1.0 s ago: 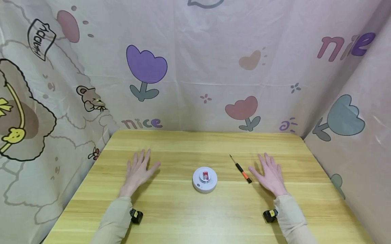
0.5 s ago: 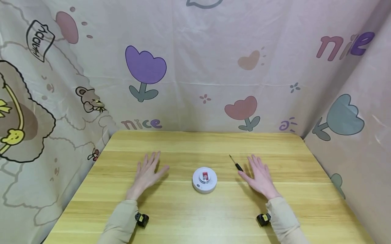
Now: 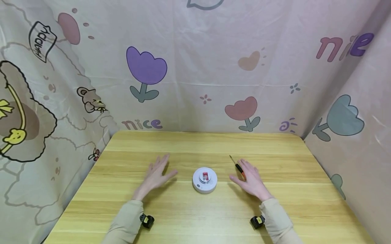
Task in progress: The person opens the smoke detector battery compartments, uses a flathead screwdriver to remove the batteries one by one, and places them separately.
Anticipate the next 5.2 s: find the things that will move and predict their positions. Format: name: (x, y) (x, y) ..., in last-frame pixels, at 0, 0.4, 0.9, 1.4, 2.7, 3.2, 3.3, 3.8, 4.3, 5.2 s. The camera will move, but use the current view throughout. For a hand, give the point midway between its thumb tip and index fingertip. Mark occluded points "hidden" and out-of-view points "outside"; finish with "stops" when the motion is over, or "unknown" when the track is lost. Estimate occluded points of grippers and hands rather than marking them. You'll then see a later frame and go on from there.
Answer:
left hand: (168, 164) (177, 167) (184, 172) (191, 178) (195, 181) (196, 182) (196, 182) (195, 182) (195, 180) (196, 175)
right hand: (232, 171) (226, 172) (220, 175) (213, 179) (208, 183) (207, 183) (207, 184) (207, 184) (209, 182) (212, 177)

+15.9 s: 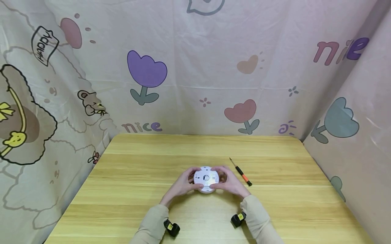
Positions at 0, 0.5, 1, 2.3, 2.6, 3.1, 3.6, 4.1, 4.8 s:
white plastic mounting plate: (206, 178) (206, 178) (206, 178) (206, 179) (206, 179) (209, 177) (216, 175) (223, 174) (236, 171)
right hand: (208, 180) (206, 181) (206, 182) (206, 181) (205, 181) (209, 180) (215, 179) (222, 177) (235, 175)

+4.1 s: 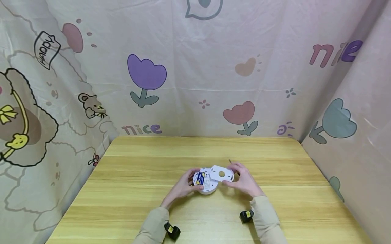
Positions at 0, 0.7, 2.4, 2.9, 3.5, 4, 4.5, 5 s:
white plastic mounting plate: (222, 174) (235, 172) (255, 171) stops
right hand: (221, 178) (234, 176) (255, 173) (256, 174) (256, 171) (252, 168) (245, 172) (240, 175)

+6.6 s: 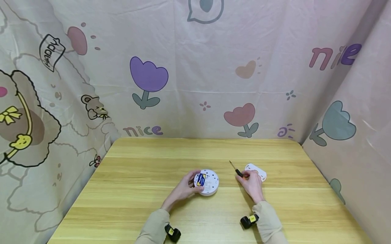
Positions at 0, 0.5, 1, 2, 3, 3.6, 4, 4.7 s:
black and orange screwdriver: (241, 175) (240, 174) (239, 173) (237, 170) (232, 171) stops
right hand: (236, 176) (236, 176) (236, 176) (233, 170) (229, 172) stops

